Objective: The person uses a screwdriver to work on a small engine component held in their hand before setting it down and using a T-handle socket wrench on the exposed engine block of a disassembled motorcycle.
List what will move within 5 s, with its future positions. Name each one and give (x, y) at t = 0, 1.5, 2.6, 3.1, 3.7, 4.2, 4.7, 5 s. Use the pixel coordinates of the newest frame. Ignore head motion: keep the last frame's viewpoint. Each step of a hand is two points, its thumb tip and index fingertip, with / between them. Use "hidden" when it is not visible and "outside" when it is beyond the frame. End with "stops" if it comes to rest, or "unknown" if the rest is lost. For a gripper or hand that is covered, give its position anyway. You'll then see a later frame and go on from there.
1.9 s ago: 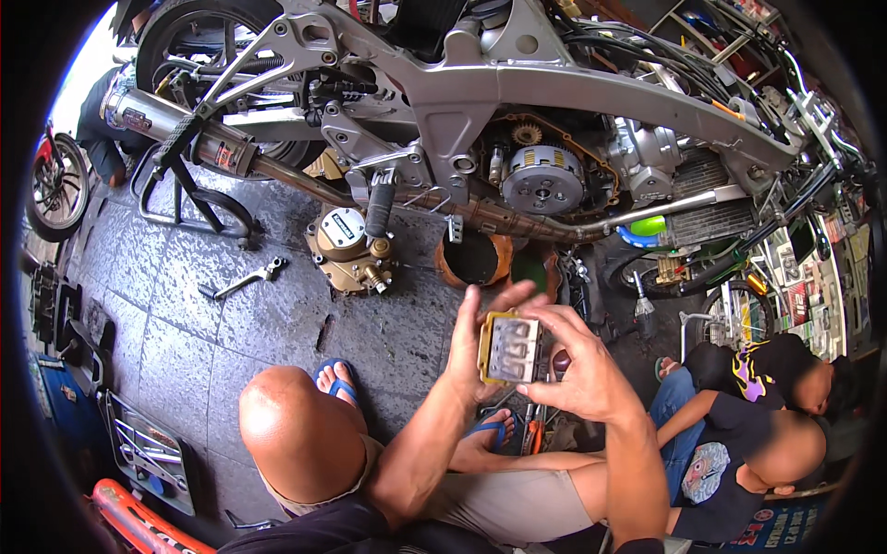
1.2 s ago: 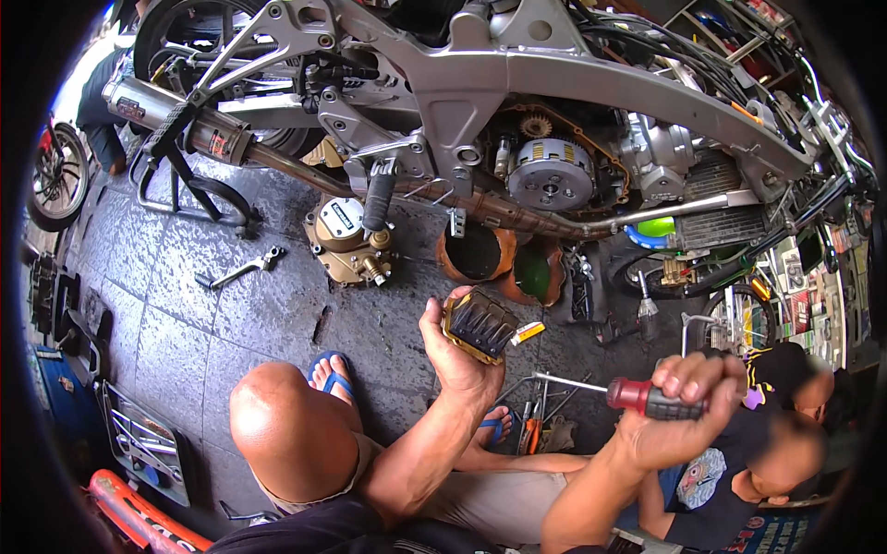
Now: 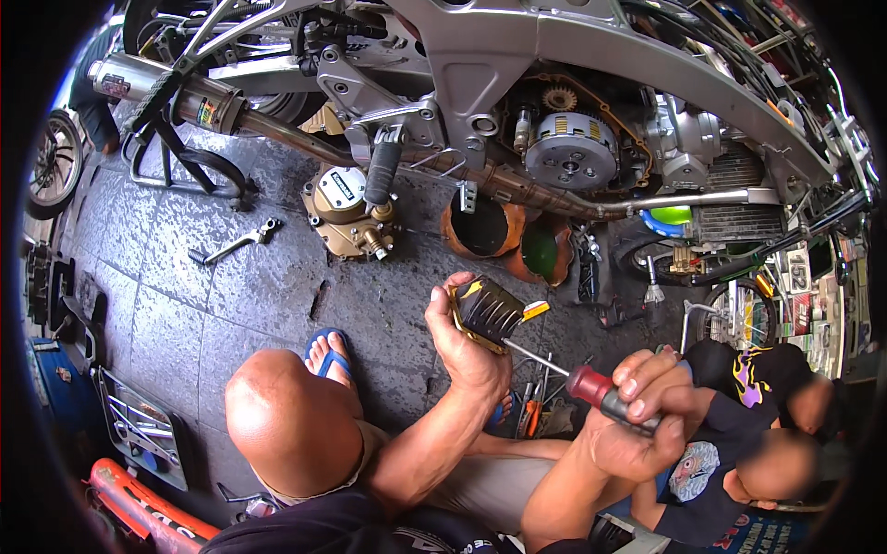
black and yellow reed valve block: (486, 312) (453, 371) (467, 319) (474, 322) (467, 328) (450, 387) (470, 327) (482, 327)
red-handled screwdriver: (586, 384) (510, 497) (573, 427) (556, 445) (542, 458) (507, 516) (556, 452) (585, 433)
left hand: (431, 291)/(470, 275) (373, 400)/(449, 343) (412, 301)/(453, 274) (426, 290)/(461, 279) (417, 300)/(454, 284) (389, 381)/(454, 354) (430, 298)/(460, 293) (442, 297)/(467, 289)
right hand: (693, 421)/(673, 389) (511, 513)/(514, 466) (596, 469)/(626, 422) (553, 488)/(573, 440) (574, 479)/(544, 446) (532, 527)/(490, 485) (586, 497)/(605, 439) (640, 467)/(648, 427)

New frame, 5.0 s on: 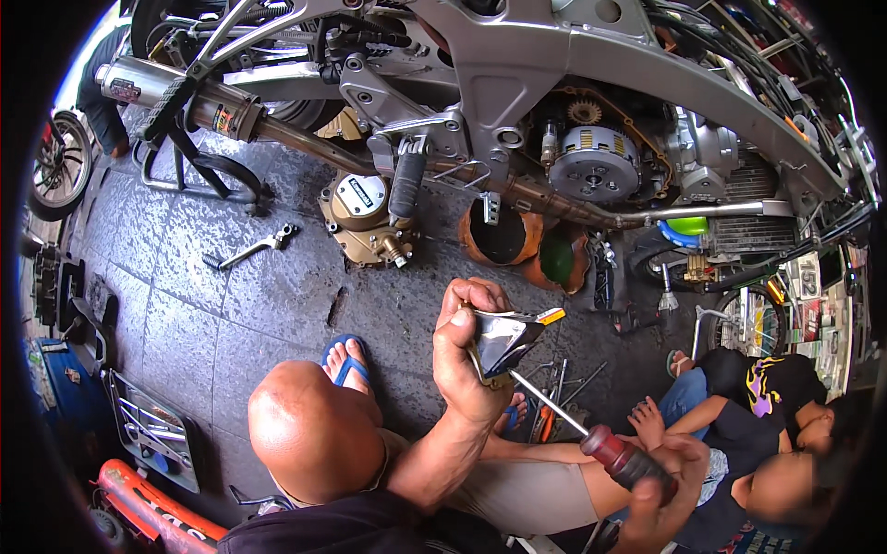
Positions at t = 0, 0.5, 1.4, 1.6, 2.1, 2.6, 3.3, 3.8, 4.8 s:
black and yellow reed valve block: (503, 343) (503, 341) (495, 337) (513, 348) (502, 401) (495, 330) (450, 309) (457, 339) (492, 351)
red-handled screwdriver: (600, 443) (603, 435) (582, 441) (548, 479) (487, 490) (565, 441) (549, 341) (616, 361) (587, 367)
left hand: (464, 316)/(487, 306) (458, 314)/(478, 298) (451, 313)/(470, 301) (475, 332)/(492, 322) (454, 405)/(476, 399) (467, 299)/(486, 307) (434, 284)/(458, 269) (442, 310)/(464, 295) (464, 331)/(484, 332)
right hand: (652, 475)/(659, 437) (639, 481)/(666, 434) (613, 478)/(628, 438) (594, 512)/(569, 467) (539, 509)/(502, 482) (588, 486)/(587, 419) (575, 335)/(583, 326) (611, 365)/(623, 344) (616, 369)/(622, 344)

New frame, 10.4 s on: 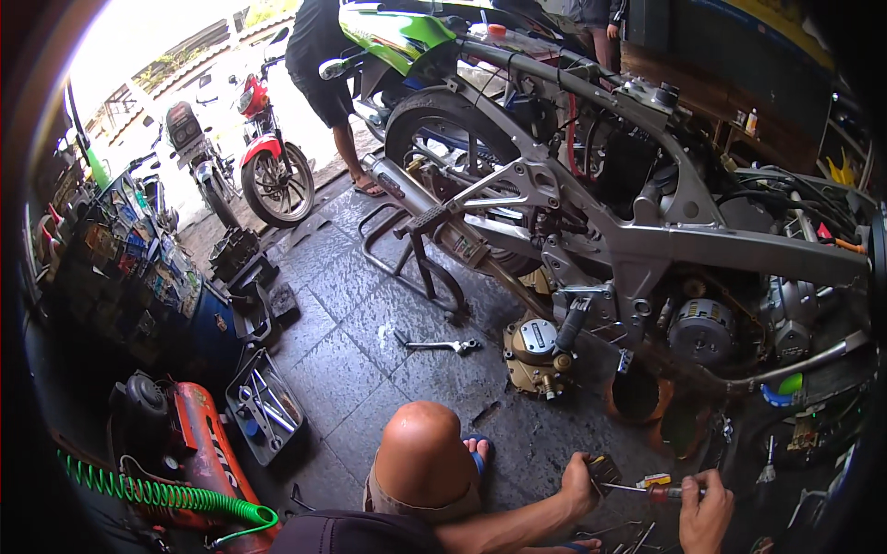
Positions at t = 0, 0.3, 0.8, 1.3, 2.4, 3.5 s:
black and yellow reed valve block: (603, 472) (602, 472) (601, 473) (604, 460) (592, 446) hidden
red-handled screwdriver: (658, 493) (656, 495) (655, 500) (668, 494) (668, 476) hidden
left hand: (589, 455)/(601, 458) (589, 454)/(599, 457) (591, 453)/(603, 456) (590, 435)/(604, 444) (588, 428)/(577, 446) (569, 407)/(570, 427)
right hand: (686, 483)/(696, 476) (682, 489)/(692, 481) (684, 488)/(691, 489) (696, 477)/(704, 470) (689, 461)/(693, 462) unknown

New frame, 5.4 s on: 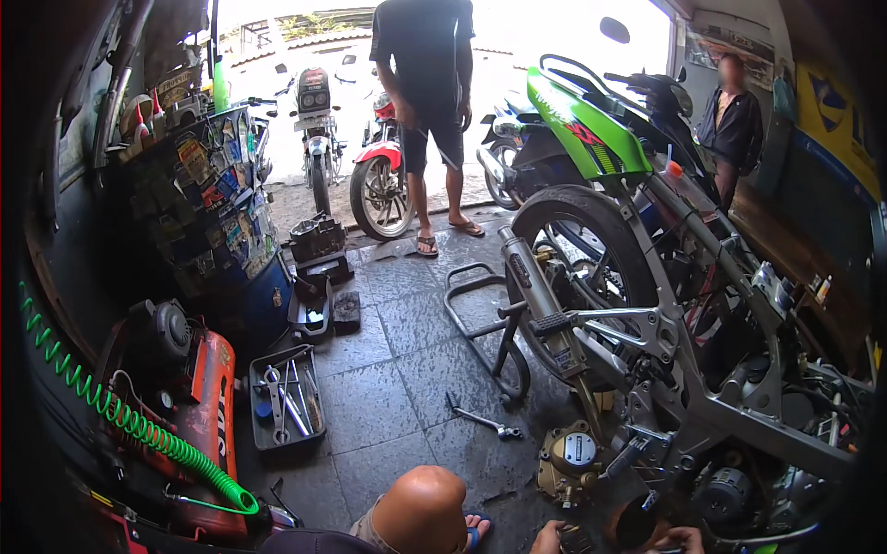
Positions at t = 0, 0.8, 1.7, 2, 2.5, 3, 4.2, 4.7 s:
right hand: (656, 549)/(670, 532) (574, 553)/(575, 548) (623, 524)/(627, 517) (571, 544)/(581, 545) (568, 551)/(579, 552) stops

